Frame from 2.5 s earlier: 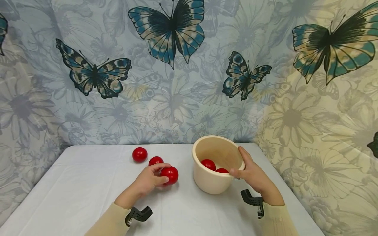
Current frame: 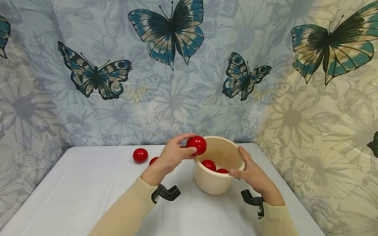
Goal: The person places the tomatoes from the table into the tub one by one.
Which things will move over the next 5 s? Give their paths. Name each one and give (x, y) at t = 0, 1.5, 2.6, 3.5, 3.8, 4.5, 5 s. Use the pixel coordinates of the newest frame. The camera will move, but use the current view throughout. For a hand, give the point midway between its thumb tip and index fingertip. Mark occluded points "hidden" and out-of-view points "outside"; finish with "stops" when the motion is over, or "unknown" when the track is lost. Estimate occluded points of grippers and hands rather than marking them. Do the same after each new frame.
red tomato: (197, 146) (219, 160) stops
left hand: (202, 142) (208, 143) (182, 157) (149, 170) (148, 170) (157, 165) (162, 161)

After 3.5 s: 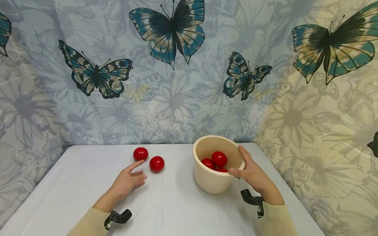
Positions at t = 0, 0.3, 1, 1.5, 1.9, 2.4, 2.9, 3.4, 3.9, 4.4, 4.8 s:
red tomato: (157, 164) (157, 164) (157, 164) (157, 164) (158, 164) (158, 164) (157, 164) (160, 160) (165, 156) (177, 151) (187, 149)
left hand: (149, 169) (149, 169) (157, 164) (162, 161) (165, 161) (165, 161) (163, 159) (165, 155) (170, 151) (183, 147) (194, 145)

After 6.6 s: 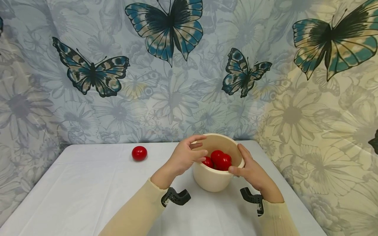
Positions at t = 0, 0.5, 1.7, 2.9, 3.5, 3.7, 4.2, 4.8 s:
red tomato: (139, 153) (139, 153) (139, 153) (139, 153) (139, 153) (139, 153) (139, 154) (146, 162)
left hand: (212, 145) (204, 147) (144, 174) (136, 156) (142, 151) (144, 150) (146, 151) (153, 159)

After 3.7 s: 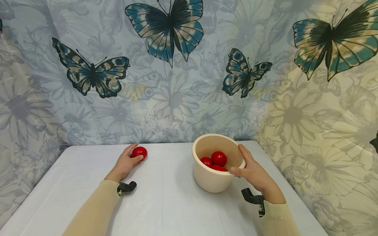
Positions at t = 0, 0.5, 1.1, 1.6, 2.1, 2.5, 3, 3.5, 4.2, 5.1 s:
red tomato: (139, 154) (140, 155) (147, 163) (150, 162) (162, 156) (169, 156) (178, 151) (189, 147) (201, 148) (205, 160)
left hand: (145, 150) (147, 152) (154, 160) (156, 159) (168, 153) (175, 153) (184, 148) (197, 143) (209, 144) (206, 144)

